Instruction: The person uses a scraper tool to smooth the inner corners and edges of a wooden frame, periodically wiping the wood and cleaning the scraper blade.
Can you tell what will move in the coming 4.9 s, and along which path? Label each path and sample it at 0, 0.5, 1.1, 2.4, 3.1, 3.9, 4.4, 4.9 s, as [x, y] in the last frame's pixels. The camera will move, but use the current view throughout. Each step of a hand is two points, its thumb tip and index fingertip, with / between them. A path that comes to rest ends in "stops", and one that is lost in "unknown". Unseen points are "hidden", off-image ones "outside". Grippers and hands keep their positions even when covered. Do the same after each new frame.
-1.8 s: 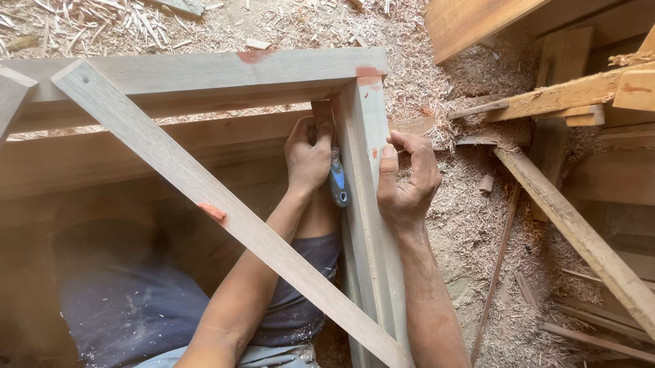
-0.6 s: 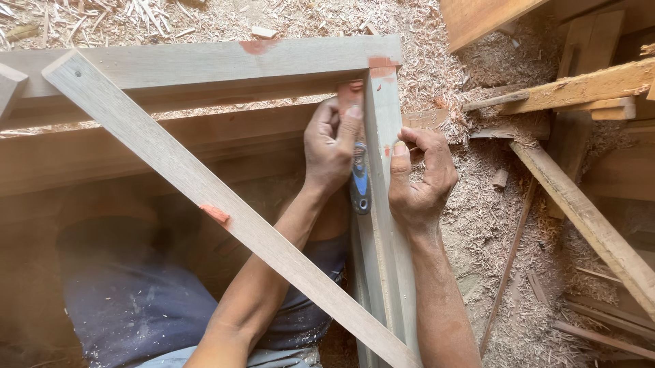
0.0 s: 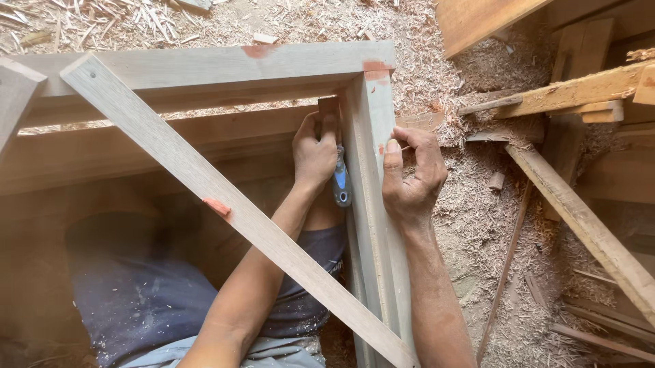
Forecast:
scraper with blue and grey handle: [338, 153] [350, 150] [326, 164] [343, 155] [348, 150] [337, 158] [339, 153] [348, 141]

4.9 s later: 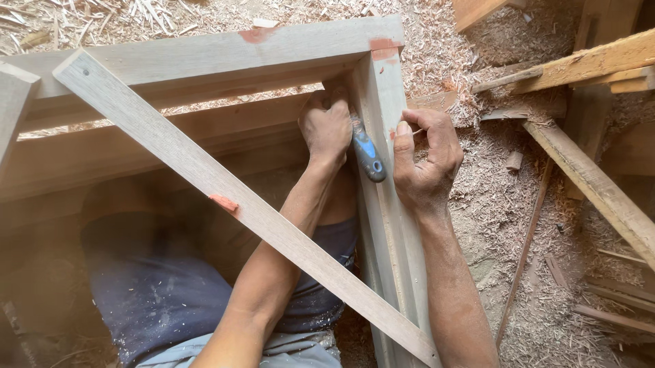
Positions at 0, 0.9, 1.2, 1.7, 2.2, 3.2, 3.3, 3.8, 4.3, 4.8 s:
scraper with blue and grey handle: [357, 129] [347, 126] [351, 120] [339, 151] [349, 135] [372, 135] [345, 160] [336, 151] [332, 158] [335, 151]
left hand: [341, 95]/[339, 102] [335, 89]/[341, 100] [338, 90]/[339, 92] [333, 106]/[337, 115] [338, 93]/[340, 105] [362, 91]/[364, 97] [340, 108]/[347, 112] [328, 114]/[337, 123] [319, 132]/[331, 130] [336, 146]/[329, 127]
right hand: [406, 126]/[405, 116] [401, 123]/[402, 113] [401, 123]/[401, 113] [402, 124]/[402, 114] [401, 124]/[403, 114] [403, 125]/[403, 115] [403, 125]/[404, 117] [398, 136]/[401, 121] [329, 184]/[344, 151] [330, 164]/[344, 136]

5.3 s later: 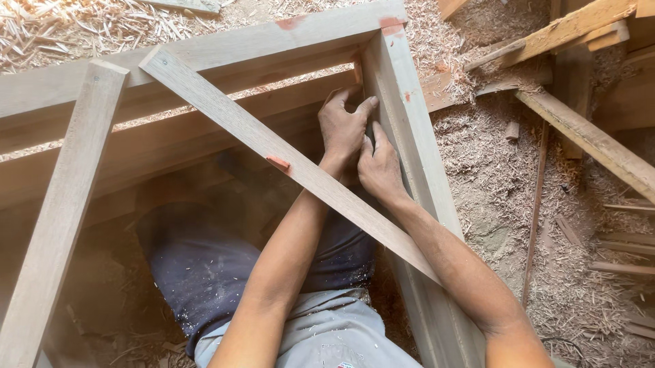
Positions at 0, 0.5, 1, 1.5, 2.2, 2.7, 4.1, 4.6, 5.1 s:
scraper with blue and grey handle: [366, 110] [365, 116] [362, 117] [373, 125] [347, 177] [320, 200] [328, 177] [42, 223] outside
left hand: [375, 98]/[359, 90] [369, 103]/[362, 93] [363, 107]/[357, 94] [364, 129]/[362, 122] outside outside outside outside outside
right hand: [363, 137]/[375, 121] [363, 140]/[372, 120] [360, 143]/[369, 120] [371, 146]/[376, 128] [345, 189]/[336, 178] [336, 234]/[337, 188] [279, 193]/[275, 179] [18, 245]/[26, 240] outside

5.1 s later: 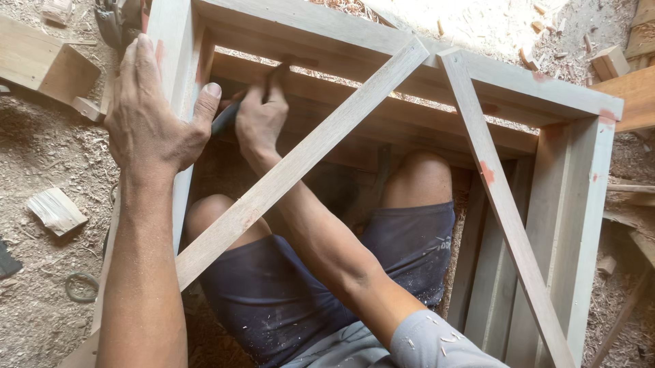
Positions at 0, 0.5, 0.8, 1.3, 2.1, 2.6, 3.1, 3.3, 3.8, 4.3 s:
scraper with blue and grey handle: [246, 97] [260, 109] [277, 108] [313, 221] [177, 69] [150, 30] [85, 25] [89, 40] [119, 83] [261, 296]
left hand: [211, 92]/[136, 34] [207, 92]/[132, 35] [184, 93]/[115, 38] [74, 126]/[50, 88] outside outside outside outside outside outside
right hand: [253, 76]/[249, 71] [268, 75]/[256, 72] [285, 84]/[284, 75] [315, 203]/[302, 196] [152, 79]/[148, 67] [143, 29]/[150, 46] [87, 65]/[96, 71] [107, 64]/[118, 67] [89, 107]/[91, 105] [248, 287]/[237, 273]

